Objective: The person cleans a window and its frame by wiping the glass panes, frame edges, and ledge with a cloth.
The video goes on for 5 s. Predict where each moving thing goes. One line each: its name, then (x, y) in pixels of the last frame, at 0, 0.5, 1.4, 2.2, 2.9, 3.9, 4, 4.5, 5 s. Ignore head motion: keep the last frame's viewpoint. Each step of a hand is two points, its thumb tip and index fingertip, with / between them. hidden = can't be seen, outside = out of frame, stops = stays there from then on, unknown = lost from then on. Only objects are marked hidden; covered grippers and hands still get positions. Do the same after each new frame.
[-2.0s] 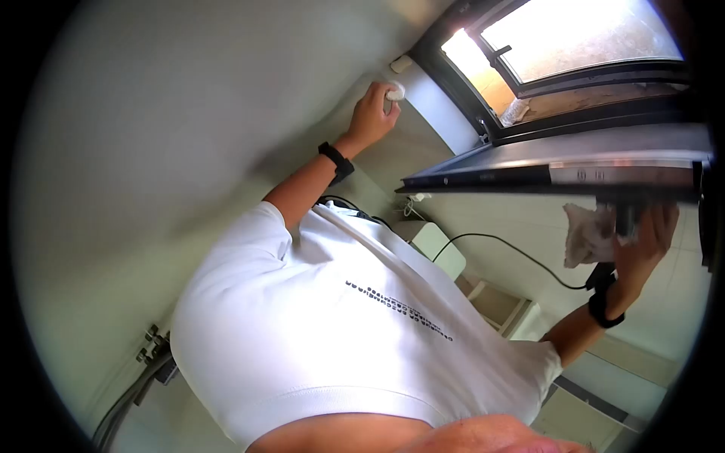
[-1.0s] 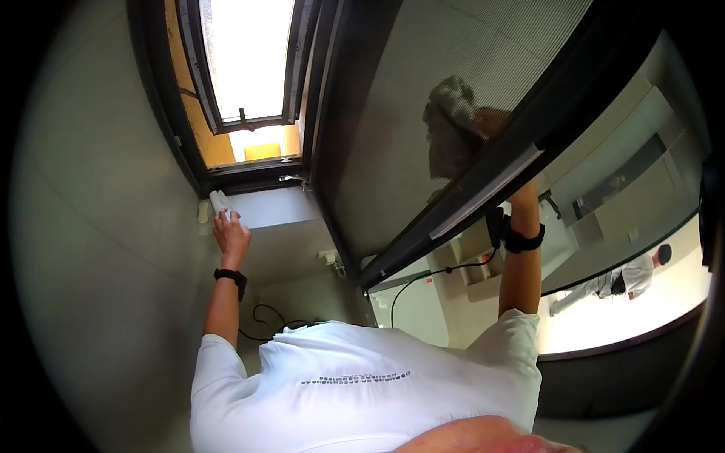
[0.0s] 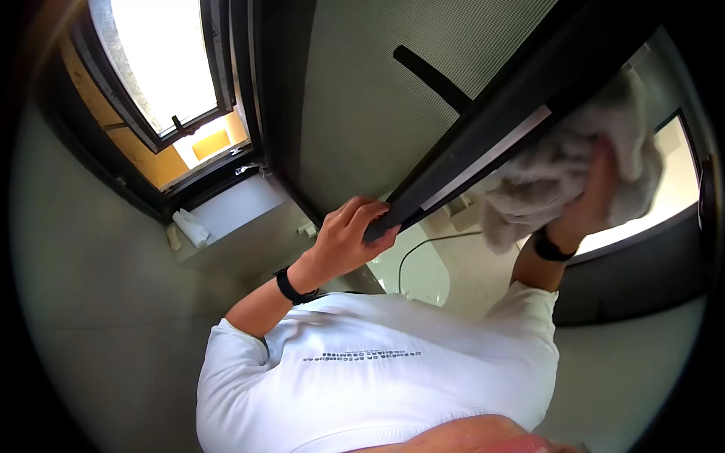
grey cleaning towel: (561, 176) (548, 190) (415, 269) outside (308, 172) (272, 198) (271, 191) (293, 107) (315, 213)
black-framed mesh screen panel: (391, 102) (385, 101) (351, 98) (376, 70) (398, 72) (368, 132) (366, 125) (375, 130) (365, 129)
left hand: (393, 229)/(384, 208) (395, 226)/(388, 207) (390, 304)/(387, 225) (284, 8)/outside (311, 167)/(289, 145) (267, 196)/(276, 186) (267, 194)/(274, 183) (279, 100)/(260, 75) (310, 206)/(299, 197)
right hand: (592, 131)/(619, 113) (573, 142)/(597, 94) (420, 260)/(413, 197) unknown

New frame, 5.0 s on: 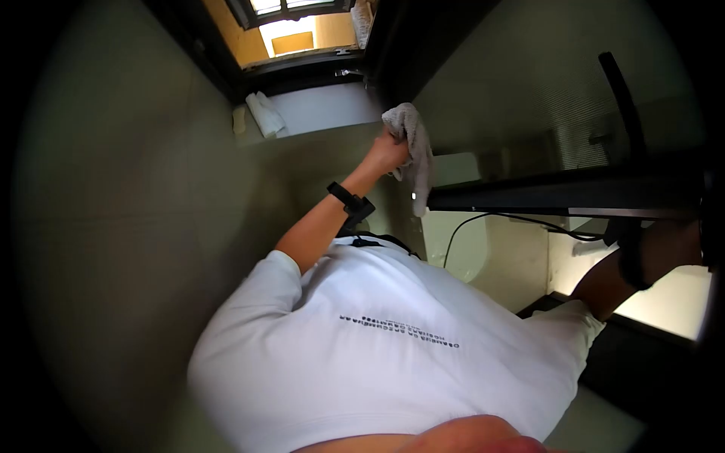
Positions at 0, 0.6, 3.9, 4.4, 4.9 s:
grey cleaning towel: (412, 147) (466, 113) hidden hidden (408, 201)
black-framed mesh screen panel: (532, 102) (517, 93) hidden hidden (491, 117)
left hand: (411, 138)/(399, 124) (467, 153)/(448, 92) unknown

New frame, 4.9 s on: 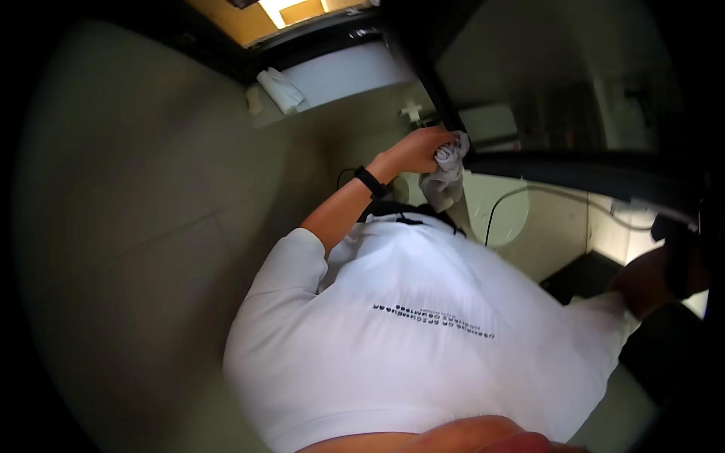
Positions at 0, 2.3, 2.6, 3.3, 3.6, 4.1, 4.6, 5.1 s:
grey cleaning towel: (447, 168) (412, 75) (414, 79) (447, 153) (454, 171) (455, 172) (468, 170) (483, 184)
black-framed mesh screen panel: (544, 79) (556, 77) (567, 115) (515, 153) (500, 147) (500, 147) (530, 112) (513, 129)
left hand: (436, 151)/(449, 135) (403, 66)/(405, 49) (408, 70)/(415, 51) (438, 151)/(453, 133) (445, 158)/(461, 145) (450, 164)/(463, 152) (461, 172)/(471, 150) (457, 170)/(475, 151)

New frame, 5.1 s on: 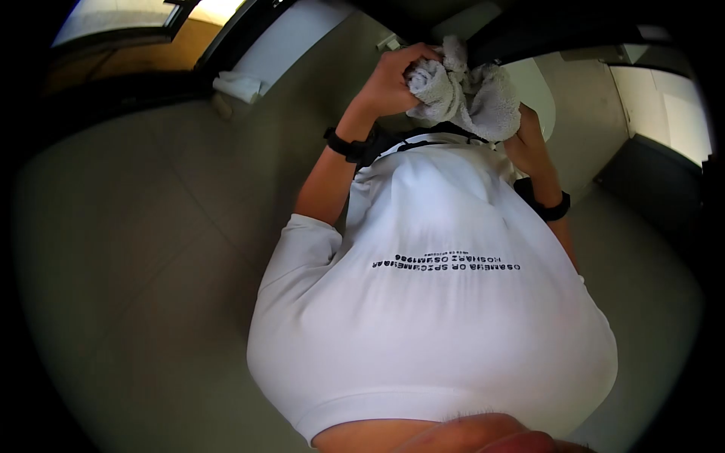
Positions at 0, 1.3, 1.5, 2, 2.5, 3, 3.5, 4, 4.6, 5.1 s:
grey cleaning towel: (464, 96) (472, 102) (473, 92) (471, 94) (470, 105) (527, 96) (501, 98) (490, 91) (594, 105) (610, 120)
black-framed mesh screen panel: (476, 20) outside outside outside outside outside outside outside outside outside
left hand: (428, 91)/(437, 63) (442, 84)/(442, 64) (461, 88)/(455, 62) (448, 93)/(452, 65) (446, 95)/(449, 69) (511, 92)/(503, 25) (487, 88)/(459, 45) (483, 107)/(462, 40) (524, 144)/(575, 77) (540, 156)/(611, 103)
right hand: (491, 121)/(481, 100) (488, 133)/(502, 116) (491, 129)/(501, 115) (489, 128)/(504, 109) (494, 139)/(498, 119) (550, 106)/(574, 81) (512, 121)/(546, 84) (500, 125)/(527, 79) (610, 87)/(660, 83) (633, 97)/(681, 97)

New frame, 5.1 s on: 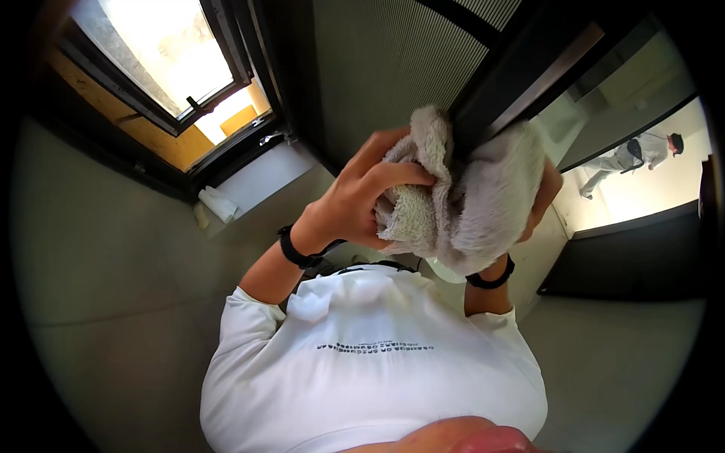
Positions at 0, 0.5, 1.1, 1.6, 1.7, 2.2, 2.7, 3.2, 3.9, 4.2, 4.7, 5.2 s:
grey cleaning towel: (455, 193) (482, 177) (508, 162) (443, 197) (422, 207) (305, 157) (204, 80) (143, 25) (157, 63) (165, 70) (115, 8) (104, 10)
black-framed mesh screen panel: (379, 68) (401, 33) outside (393, 13) (386, 24) stops
glass window sash with handle: (159, 54) (159, 54) (159, 54) (159, 54) (159, 54) (159, 54) (159, 54) (159, 54) (159, 54) (159, 54) outside outside
left hand: (421, 231)/(435, 177) (433, 218)/(453, 145) (428, 191)/(479, 112) (402, 212)/(427, 164) (395, 226)/(413, 174) (313, 166)/(266, 131) (191, 134)/(147, 117) (151, 165)/(130, 154) (162, 141)/(133, 129) (171, 133)/(152, 117) (146, 100)/(139, 106) (141, 108)/(134, 119)
right hand: (476, 175)/(511, 151) (510, 147)/(538, 120) (550, 115)/(592, 93) (456, 192)/(493, 162) (426, 225)/(457, 186) (295, 194)/(316, 141) (204, 102)/(213, 64) (146, 40)/(145, 3) (160, 82)/(147, 62) (161, 83)/(160, 57) (108, 29)/outside unknown

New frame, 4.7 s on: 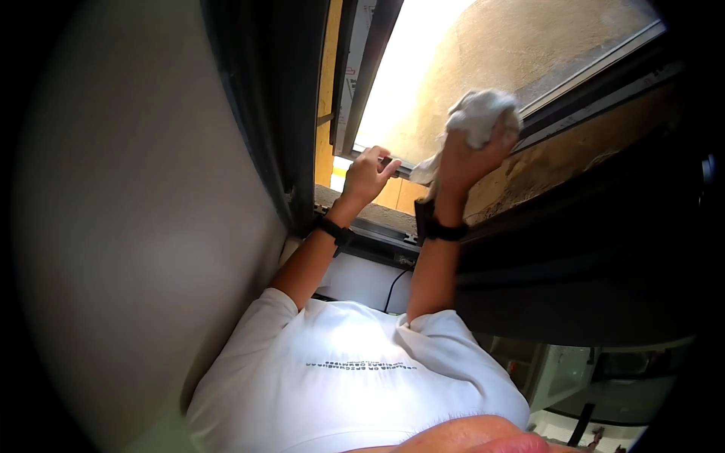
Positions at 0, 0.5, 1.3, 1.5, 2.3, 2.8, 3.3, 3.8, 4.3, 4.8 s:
grey cleaning towel: (476, 119) (481, 131) (469, 120) (453, 128) (386, 90) outside outside hidden hidden hidden
glass window sash with handle: (481, 74) (497, 75) (443, 111) (460, 93) (493, 74) (486, 41) outside outside outside outside
left hand: (397, 163)/(385, 151) (389, 161)/(377, 158) (403, 171)/(403, 168) (407, 175)/(409, 173) (409, 185)/(417, 164) (365, 136)/(351, 109) (379, 118)/(351, 68) (384, 36)/outside (382, 37)/(332, 7) (381, 36)/(337, 10)
right hand: (456, 122)/(499, 105) (465, 135)/(510, 118) (455, 121)/(497, 100) (441, 125)/(482, 103) (363, 113)/(383, 72) outside (421, 22)/outside unknown

